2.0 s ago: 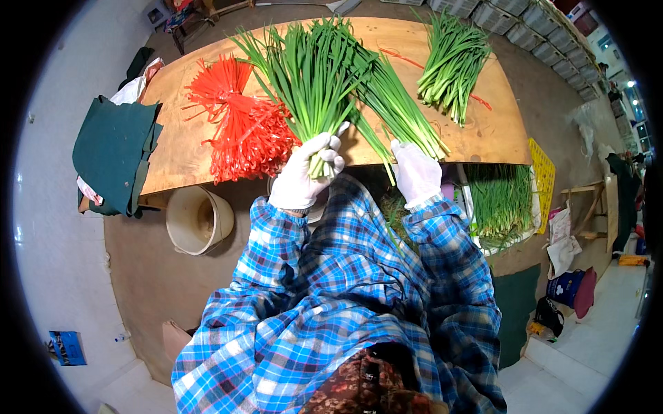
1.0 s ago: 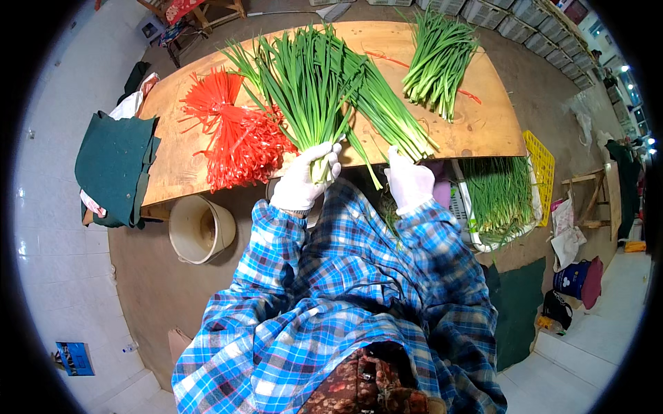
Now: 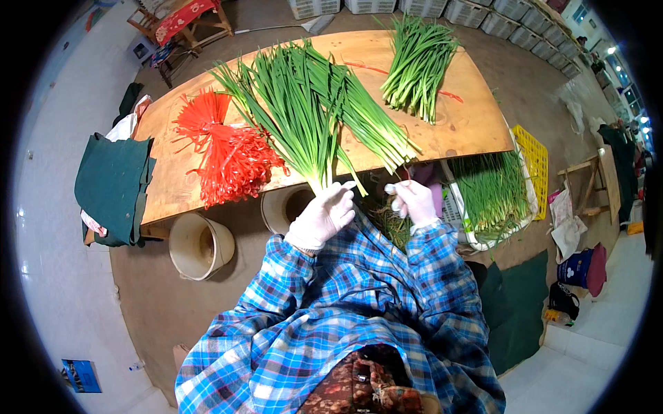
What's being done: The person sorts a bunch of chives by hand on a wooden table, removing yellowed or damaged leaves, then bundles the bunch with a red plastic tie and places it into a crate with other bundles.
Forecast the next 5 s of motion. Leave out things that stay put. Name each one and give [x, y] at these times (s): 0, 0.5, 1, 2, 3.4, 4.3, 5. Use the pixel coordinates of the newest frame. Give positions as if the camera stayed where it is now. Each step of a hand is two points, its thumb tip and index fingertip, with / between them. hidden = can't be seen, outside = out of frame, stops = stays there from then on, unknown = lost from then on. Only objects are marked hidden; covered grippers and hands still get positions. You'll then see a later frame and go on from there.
smaller bunch of green chives: [368, 118] [368, 118] [364, 113] [351, 123] [358, 106] [351, 109] [355, 113]
thick single chive stalk: hidden hidden hidden [412, 158] [419, 154] [393, 156] [370, 166]
left hand: [334, 185]/[349, 184] [364, 224]/[374, 221] [368, 148]/[387, 134] [348, 137]/[361, 133] [392, 147]/[415, 146] [370, 139]/[407, 136] [356, 153]/[374, 144]
right hand: [395, 185]/[390, 191] [406, 186]/[404, 191] [417, 193]/[414, 200] [435, 226]/[439, 215] [447, 155]/[446, 153] [435, 205]/[446, 167] [422, 207]/[418, 195]

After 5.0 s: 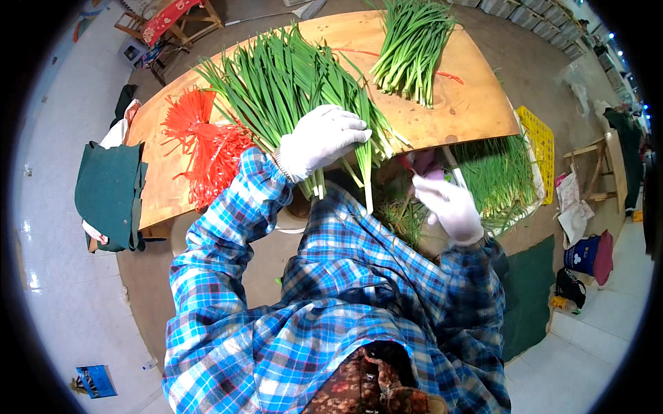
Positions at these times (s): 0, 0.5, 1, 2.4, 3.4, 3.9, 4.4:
smaller bunch of green chives: [347, 103] [357, 108] [357, 108] [337, 109] [324, 114] [318, 114] [316, 116]
thick single chive stalk: [364, 157] [342, 136] [221, 1] hidden hidden hidden hidden
thin chive stalk with yellowed leaf: hidden hidden hidden hidden [358, 133] [390, 146] [413, 166]
left hand: [349, 144]/[367, 135] [337, 134]/[340, 125] outside [340, 148]/[376, 112] [329, 143]/[356, 116] [328, 146]/[341, 126] [321, 146]/[332, 128]
right hand: [419, 197]/[415, 184] [384, 160]/[379, 169] [410, 132]/[415, 127] [376, 160]/[387, 158] [380, 158]/[383, 150] [444, 182]/[448, 176] [474, 225]/[475, 226]

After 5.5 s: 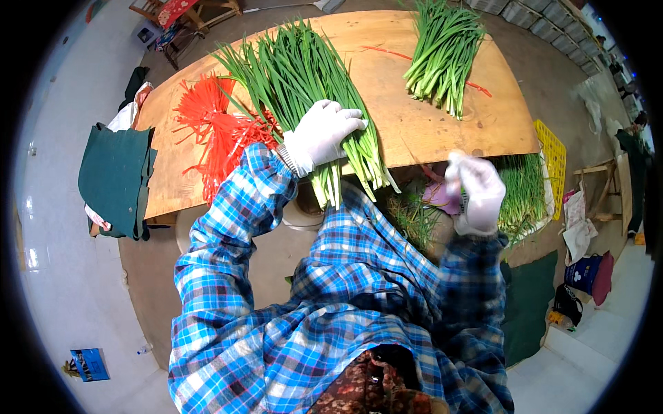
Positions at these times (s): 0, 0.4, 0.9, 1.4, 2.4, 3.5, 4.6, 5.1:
chive leaf with pale base: [379, 160] [379, 160] [381, 154] [376, 145] hidden hidden hidden hidden
left hand: [350, 147]/[361, 126] [344, 145]/[353, 126] [348, 144]/[374, 120] [331, 143]/[356, 123] [329, 143]/[351, 123] [332, 143]/[360, 122] [329, 139]/[365, 114] [293, 168]/[290, 141]
right hand: [454, 170]/[450, 162] [425, 186]/[426, 170] [392, 166]/[396, 168] [401, 182]/[407, 176] [396, 190]/[400, 193] [400, 189]/[395, 166] [428, 216]/[426, 202] [407, 136]/[409, 121]

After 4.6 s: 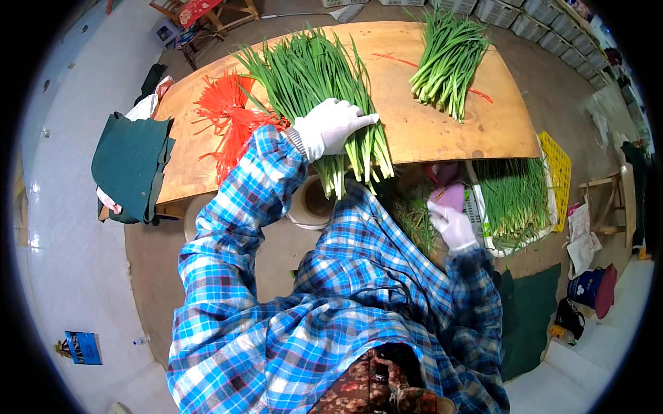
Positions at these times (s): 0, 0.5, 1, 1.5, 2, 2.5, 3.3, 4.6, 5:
large bunch of green chives: [300, 93] [300, 93] [303, 108] [322, 101] [335, 106] [350, 133] [337, 123] [325, 121] [326, 122]
left hand: [339, 139]/[373, 117] [304, 163]/[303, 138] [345, 162]/[311, 148] [377, 155]/[339, 137] [384, 168]/[351, 144] [376, 190]/[357, 174] [395, 210]/[396, 197] [394, 218]/[395, 206] [394, 223]/[397, 209]
right hand: [432, 218]/[430, 204] [413, 138]/[415, 125] [357, 137]/[384, 109] [378, 131]/[372, 126] [376, 154]/[377, 137] [375, 193]/[385, 165] [377, 235]/[388, 187] [355, 99]/[352, 94] [355, 108]/[350, 102]

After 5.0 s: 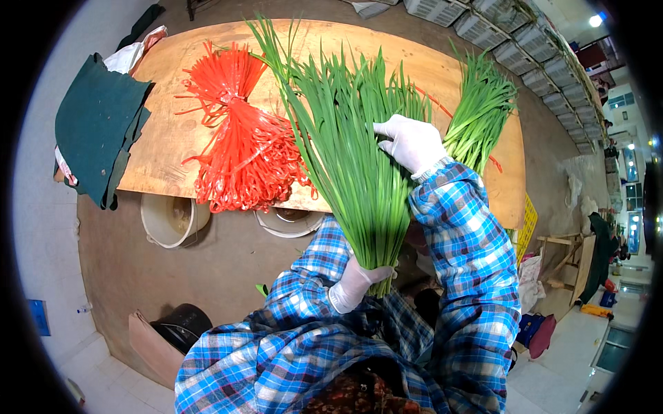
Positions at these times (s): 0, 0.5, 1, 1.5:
large bunch of green chives: [359, 166] [366, 164] [373, 171] [372, 175]
left hand: [386, 271]/[391, 255] [389, 269]/[392, 254] [407, 267]/[406, 249] [365, 232]/[366, 217]
right hand: [382, 143]/[378, 133] [413, 125]/[415, 131] [408, 252]/[416, 219] [379, 242]/[389, 213]

